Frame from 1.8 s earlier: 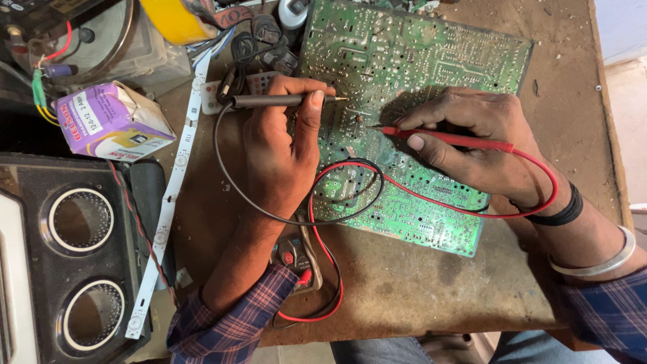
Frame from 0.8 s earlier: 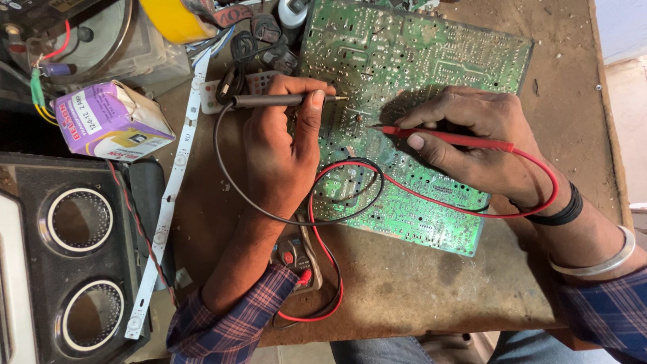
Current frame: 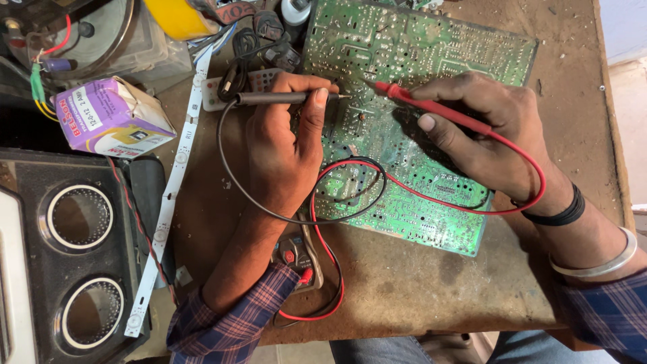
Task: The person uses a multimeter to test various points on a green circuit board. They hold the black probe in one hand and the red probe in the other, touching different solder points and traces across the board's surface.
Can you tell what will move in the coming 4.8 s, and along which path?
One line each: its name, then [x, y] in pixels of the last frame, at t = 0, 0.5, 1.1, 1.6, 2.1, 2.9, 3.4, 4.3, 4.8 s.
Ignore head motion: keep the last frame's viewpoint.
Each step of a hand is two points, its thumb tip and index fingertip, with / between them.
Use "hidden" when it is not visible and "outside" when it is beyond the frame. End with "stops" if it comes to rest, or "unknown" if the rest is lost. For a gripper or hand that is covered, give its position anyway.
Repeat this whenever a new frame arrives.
red multimeter probe: [433, 107] [426, 109] [417, 109] [417, 111] [417, 112] [439, 95] [474, 90] [496, 123] [494, 126]
right hand: [424, 123]/[423, 98] [422, 124]/[413, 93] [417, 125]/[404, 93] [417, 126]/[403, 94] [412, 132]/[403, 102] [445, 99]/[428, 76] [484, 88]/[454, 51] [453, 109]/[439, 106] [454, 121]/[433, 116]

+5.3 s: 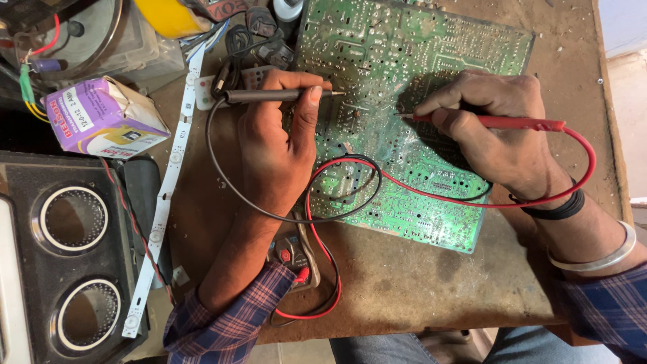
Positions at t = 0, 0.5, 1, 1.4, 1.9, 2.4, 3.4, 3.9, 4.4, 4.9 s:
red multimeter probe: [485, 121] [484, 121] [466, 134] [464, 131] [465, 129] [466, 131] [459, 127] [461, 126] [467, 119] [534, 104]
right hand: [447, 113]/[427, 107] [444, 114]/[426, 106] [420, 132]/[412, 126] [418, 125]/[411, 116] [421, 120]/[410, 112] [420, 124]/[411, 115] [409, 124]/[406, 108] [415, 121]/[413, 106] [425, 108]/[438, 99] [499, 91]/[482, 78]

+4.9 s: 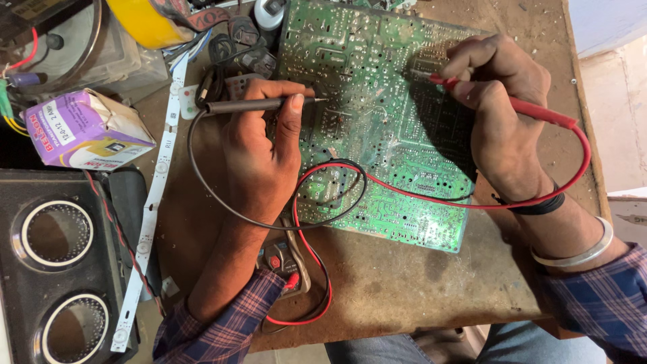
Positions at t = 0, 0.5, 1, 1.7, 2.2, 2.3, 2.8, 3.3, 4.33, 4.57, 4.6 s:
right hand: [475, 92]/[459, 79] [478, 117]/[455, 118] [474, 115]/[455, 115] [464, 113]/[449, 113] [471, 114]/[453, 117] [472, 110]/[453, 114] [475, 109]/[460, 116] [474, 110]/[460, 115] [470, 113]/[454, 119] [467, 110]/[451, 115] [466, 110]/[450, 114]

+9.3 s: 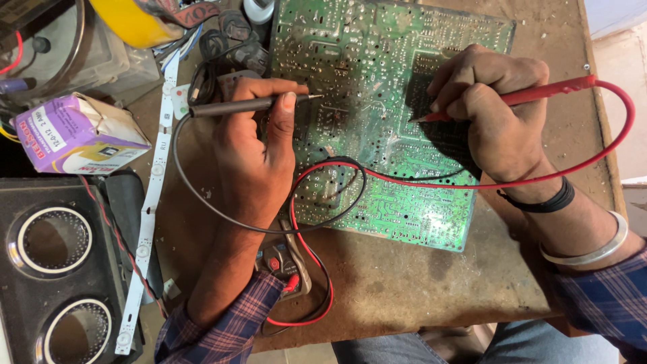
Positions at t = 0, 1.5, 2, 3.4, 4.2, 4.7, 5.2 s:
red multimeter probe: [506, 98] [508, 96] [507, 95] [505, 98] [438, 102] [445, 93] [442, 92]
right hand: [468, 97]/[452, 114] [472, 97]/[454, 108] [473, 97]/[456, 108] [468, 98]/[453, 116] [397, 105]/[401, 88] [411, 92]/[413, 75] [407, 87]/[410, 72]

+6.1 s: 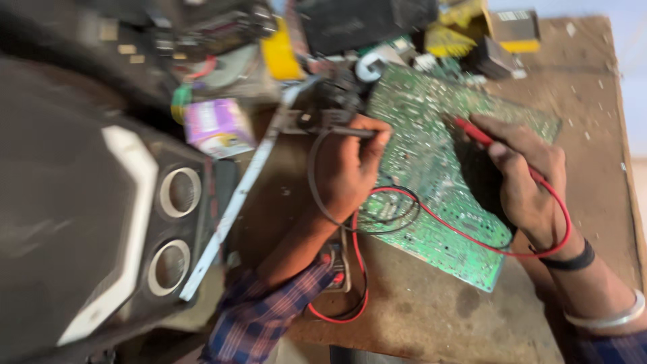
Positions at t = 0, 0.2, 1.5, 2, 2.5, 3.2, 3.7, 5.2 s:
red multimeter probe: [495, 148] [500, 202] hidden hidden [508, 123] [475, 137] [469, 134] [437, 132]
black multimeter probe: [354, 132] [391, 163] hidden hidden [399, 123] [339, 95] [337, 97] [315, 88]
left hand: [385, 135]/[382, 135] [414, 164]/[414, 165] outside/[636, 240] outside/[637, 250] [417, 125]/[418, 123] [364, 93]/[361, 81] [365, 91]/[363, 74] [339, 81]/[343, 71]
right hand: [501, 145]/[481, 120] [509, 201]/[497, 174] [597, 228]/[586, 225] [590, 193]/[586, 189] [495, 106]/[483, 101] [449, 121]/[432, 102] [447, 118]/[421, 103] [402, 124]/[417, 114]

